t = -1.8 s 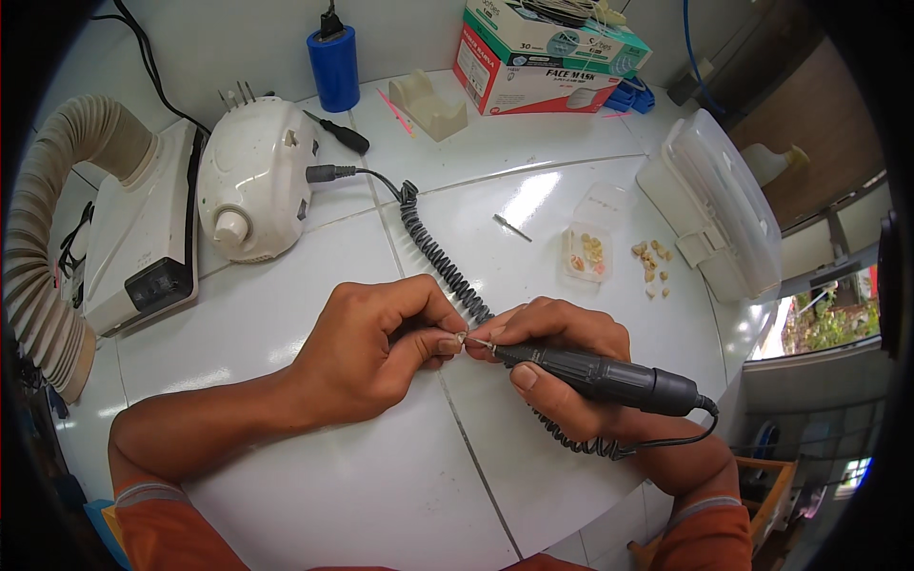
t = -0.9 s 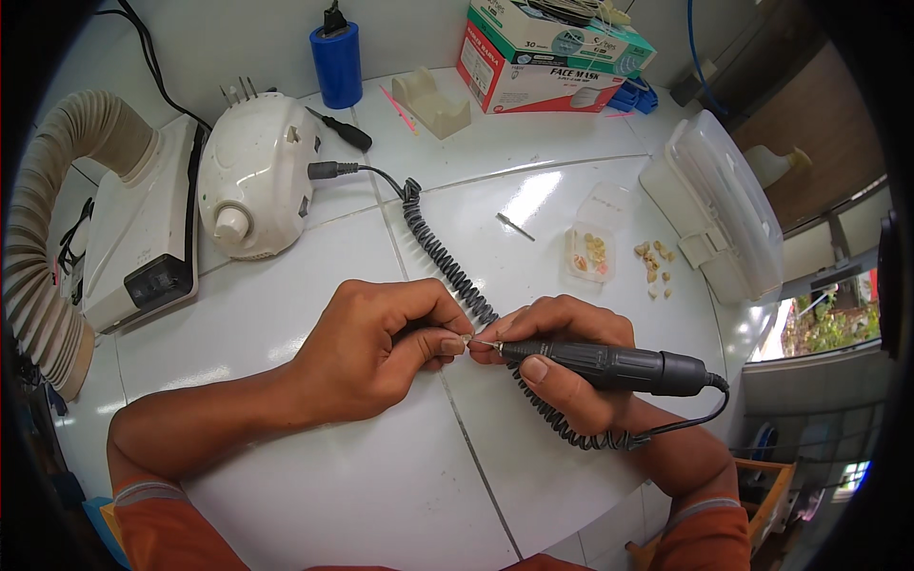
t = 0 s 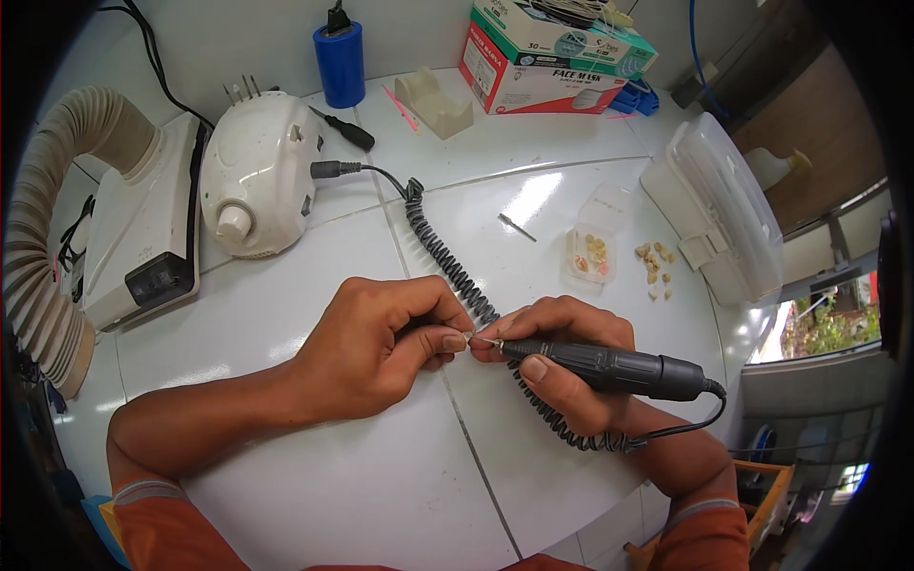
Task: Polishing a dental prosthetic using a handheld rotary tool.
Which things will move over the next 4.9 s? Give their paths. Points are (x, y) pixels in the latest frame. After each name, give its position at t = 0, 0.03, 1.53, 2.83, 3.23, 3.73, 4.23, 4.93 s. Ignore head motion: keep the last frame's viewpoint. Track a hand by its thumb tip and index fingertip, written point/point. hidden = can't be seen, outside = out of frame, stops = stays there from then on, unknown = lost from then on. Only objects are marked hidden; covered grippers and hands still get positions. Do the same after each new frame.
black rotary handpiece with coiled cord: (606, 365) (606, 366) (629, 300) (620, 335) (613, 348) (614, 354) (610, 369) (608, 376)
small tooth-shaped dental prosthetic: (468, 335) (469, 336) hidden (454, 318) (462, 331) (466, 337) stops
left hand: (448, 336)/(452, 340) (448, 335)/(453, 339) (389, 301)/(424, 301) (451, 328)/(454, 309) (454, 338)/(458, 325) (454, 350)/(461, 329) (458, 354)/(460, 336) (461, 355)/(456, 340)
right hand: (527, 362)/(506, 332) (527, 361)/(506, 332) (572, 286)/(540, 264) (553, 334)/(526, 303) (540, 351)/(516, 327) (540, 351)/(515, 329) (530, 368)/(511, 339) (522, 373)/(507, 340)

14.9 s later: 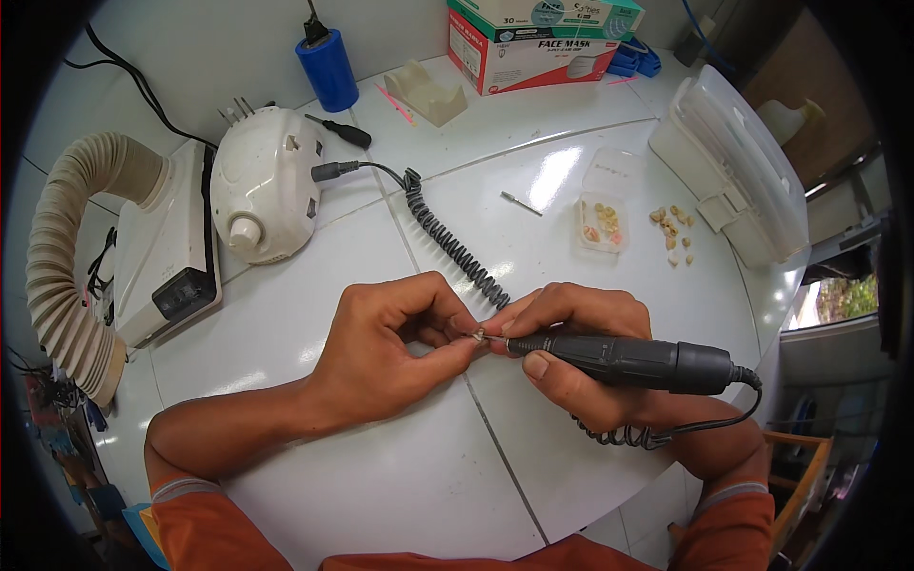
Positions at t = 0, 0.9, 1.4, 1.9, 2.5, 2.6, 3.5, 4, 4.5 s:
black rotary handpiece with coiled cord: (621, 358) (624, 305) (619, 305) (624, 332) (619, 338) (621, 338) (625, 333) (620, 329) (618, 329)
small tooth-shaped dental prosthetic: (478, 335) hidden hidden (458, 296) (468, 311) (468, 309) (469, 313) (471, 320) (474, 319)
left hand: (469, 345)/(460, 334) (392, 307)/(431, 282) (419, 293)/(439, 276) (444, 304)/(453, 290) (448, 318)/(462, 304) (449, 320)/(465, 302) (458, 325)/(464, 306) (460, 334)/(463, 318) (460, 332)/(461, 317)
right hand: (532, 359)/(512, 328) (543, 306)/(528, 282) (541, 304)/(529, 277) (543, 335)/(517, 299) (543, 348)/(514, 310) (544, 347)/(515, 311) (549, 337)/(522, 312) stops

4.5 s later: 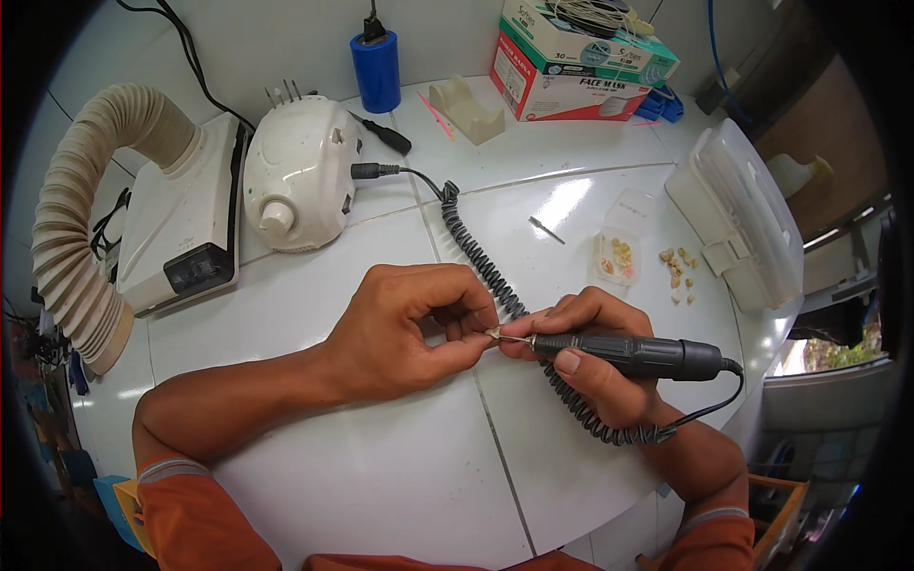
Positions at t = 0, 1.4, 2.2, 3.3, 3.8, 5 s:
black rotary handpiece with coiled cord: (627, 354) (628, 355) (637, 345) (626, 381) stops
small tooth-shaped dental prosthetic: (493, 333) (495, 337) (495, 337) (501, 353) stops
left hand: (478, 343)/(481, 329) (482, 346)/(489, 331) (487, 346)/(496, 331) (491, 365)/(500, 348) stops
right hand: (561, 352)/(539, 332) (562, 354)/(543, 330) (576, 357)/(553, 322) (555, 386)/(540, 350) stops

